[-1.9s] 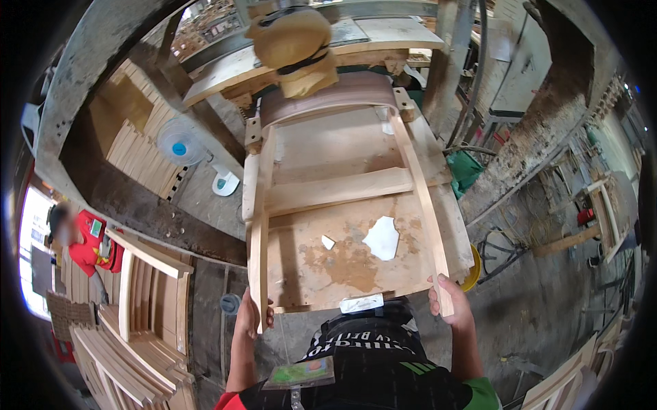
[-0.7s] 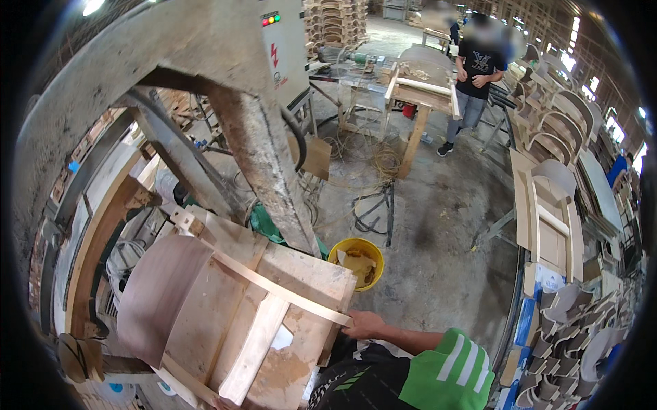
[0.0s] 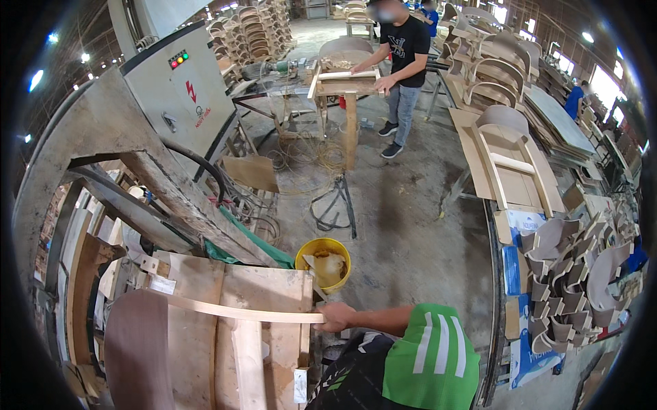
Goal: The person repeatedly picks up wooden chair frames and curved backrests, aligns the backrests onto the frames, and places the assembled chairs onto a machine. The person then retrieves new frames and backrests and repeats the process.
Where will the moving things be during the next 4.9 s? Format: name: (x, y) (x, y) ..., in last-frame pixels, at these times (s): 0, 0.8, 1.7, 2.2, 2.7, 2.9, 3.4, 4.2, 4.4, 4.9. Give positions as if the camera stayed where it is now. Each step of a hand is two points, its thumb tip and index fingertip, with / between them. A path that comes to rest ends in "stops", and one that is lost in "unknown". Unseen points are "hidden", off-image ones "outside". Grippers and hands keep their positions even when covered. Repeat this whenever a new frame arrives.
assembled wooden chair frame with curved backrest: (249, 364) (370, 304) (362, 143) (353, 118) (351, 83) (349, 78) (346, 79) stops
left hand: (258, 393)/(262, 398) (323, 377)/(299, 373) (326, 224)/(321, 230) (315, 165)/(309, 173) (319, 103)/(315, 110) (319, 95)/(316, 102) (317, 93)/(312, 101) (324, 107)/(316, 109) (351, 209)/(349, 224) (385, 277)/(394, 282)
right hand: (315, 328)/(315, 317) (442, 283)/(442, 278) (433, 172)/(436, 178) (406, 143)/(411, 149) (388, 103)/(392, 109) (383, 96)/(387, 102) (377, 93)/(381, 98) (381, 91)/(389, 92) (372, 142)/(373, 152) (327, 213)/(328, 214)

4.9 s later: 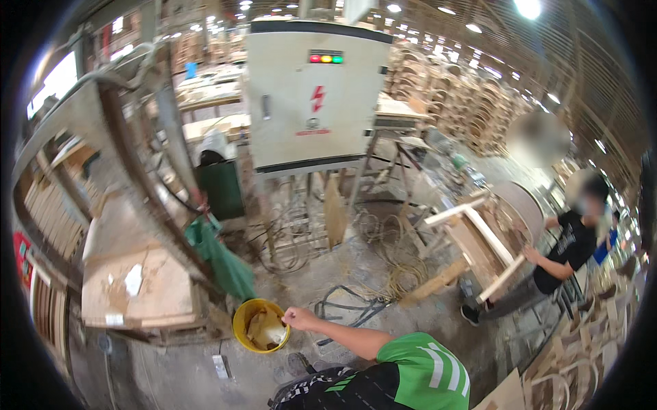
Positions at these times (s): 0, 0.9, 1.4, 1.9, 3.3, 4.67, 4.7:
light wooden H-shaped chair frame: hidden hidden hidden hidden (61, 319) (127, 303) (127, 303)
left hand: (242, 386)/(244, 395) outside outside unknown
right hand: (284, 318)/(290, 318) (206, 364)/(211, 365) (118, 352)/(121, 352) (54, 275)/(58, 268) (105, 350)/(111, 340) (183, 384)/(203, 385) (184, 388)/(205, 390)

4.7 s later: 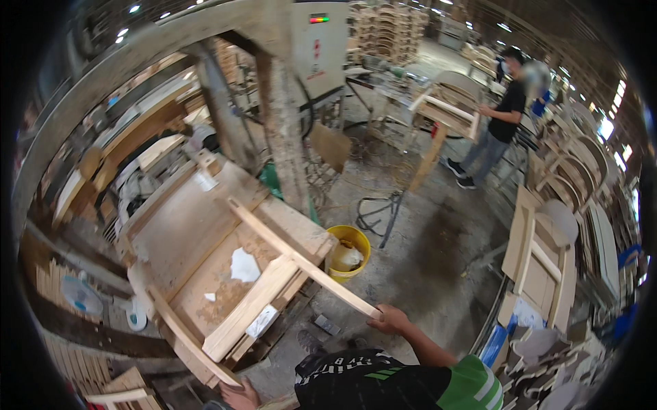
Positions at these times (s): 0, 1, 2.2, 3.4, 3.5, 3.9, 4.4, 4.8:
curved brown backrest panel: hidden (564, 399) (529, 263) (140, 229) (142, 231) (156, 236) (164, 242) (165, 242)
left hand: (235, 373)/(222, 378) (397, 291)/(395, 288) (448, 251)/(440, 213) (133, 286)/(123, 282) (135, 287)/(123, 282) (139, 291)/(121, 282) (142, 294)/(125, 285) (145, 294)/(130, 285)
right hand: (367, 324)/(375, 311) outside (569, 335)/(581, 313) (216, 181)/(215, 166) (216, 183)/(215, 169) (223, 183)/(221, 174) (230, 192)/(228, 181) (233, 193)/(232, 183)

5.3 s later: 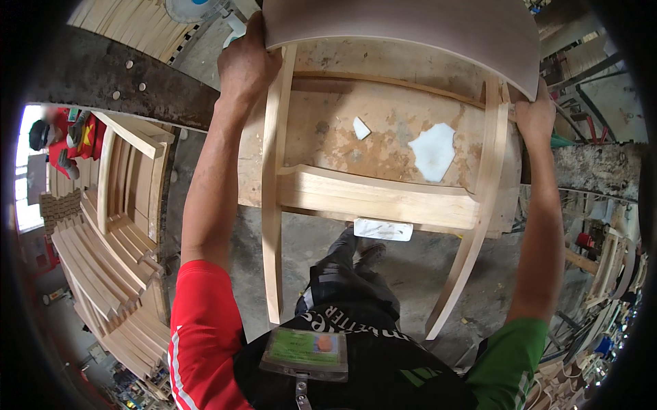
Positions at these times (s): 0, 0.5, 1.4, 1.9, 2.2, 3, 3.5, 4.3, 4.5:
light wooden H-shaped chair frame: (378, 200) (380, 199) (380, 197) (383, 199) (383, 199) (383, 197) (385, 194) (414, 113) (411, 92)
curved brown backrest panel: (406, 23) (398, 16) (396, 12) (412, 13) (415, 14) (407, 17) (406, 15) outside outside
left hand: (276, 39)/(263, 15) (276, 44)/(261, 43) (284, 52)/(275, 48) outside outside outside (251, 165)/(239, 146) (280, 217)/(290, 219) (278, 194)/(289, 200)
right hand: (521, 85)/(529, 76) (513, 81)/(524, 72) (509, 86)/(524, 78) (510, 87)/(520, 72) (515, 92)/(526, 73) (503, 88)/(521, 83) (499, 174)/(517, 157) (493, 230)/(476, 239) (491, 216)/(476, 222)

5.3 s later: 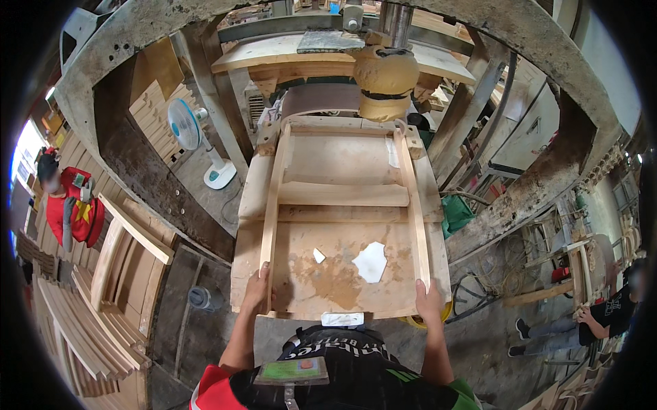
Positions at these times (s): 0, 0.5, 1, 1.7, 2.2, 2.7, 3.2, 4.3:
curved brown backrest panel: (326, 99) (329, 104) (328, 106) (332, 111) (334, 117) stops

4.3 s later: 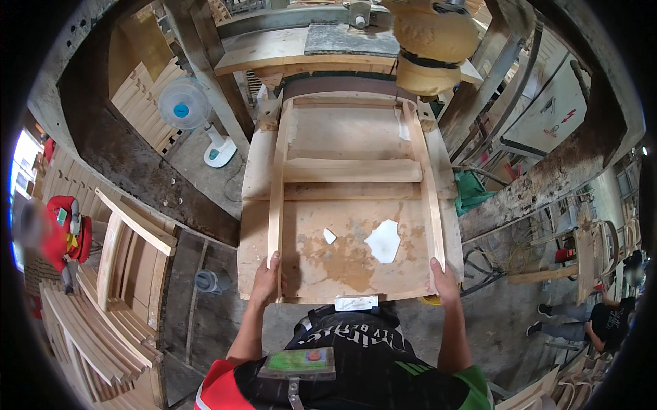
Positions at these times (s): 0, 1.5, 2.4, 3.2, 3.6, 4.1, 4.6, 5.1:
light wooden H-shaped chair frame: (352, 170) (355, 171) (354, 191) (356, 214) (347, 274) (356, 279) (362, 282) (370, 279)
curved brown backrest panel: (344, 85) (353, 86) (360, 95) (366, 105) (352, 153) (358, 162) (356, 168) (350, 169)
small white scraper piece: (330, 236) (330, 236) (330, 236) (330, 236) (330, 236) (324, 230) (357, 219) hidden
left hand: (276, 253)/(279, 259) (271, 247)/(281, 262) (259, 262)/(268, 279) (255, 303)/(265, 318) (265, 349)/(256, 354) (329, 235)/(323, 227) (360, 219)/(355, 220) (411, 198)/(411, 199)
right hand: (433, 259)/(430, 264) (435, 255)/(429, 267) (438, 277)/(431, 288) (441, 314)/(435, 321) (407, 363)/(409, 364) (409, 325)/(428, 315) (407, 316)/(421, 309) (404, 317)/(417, 309)

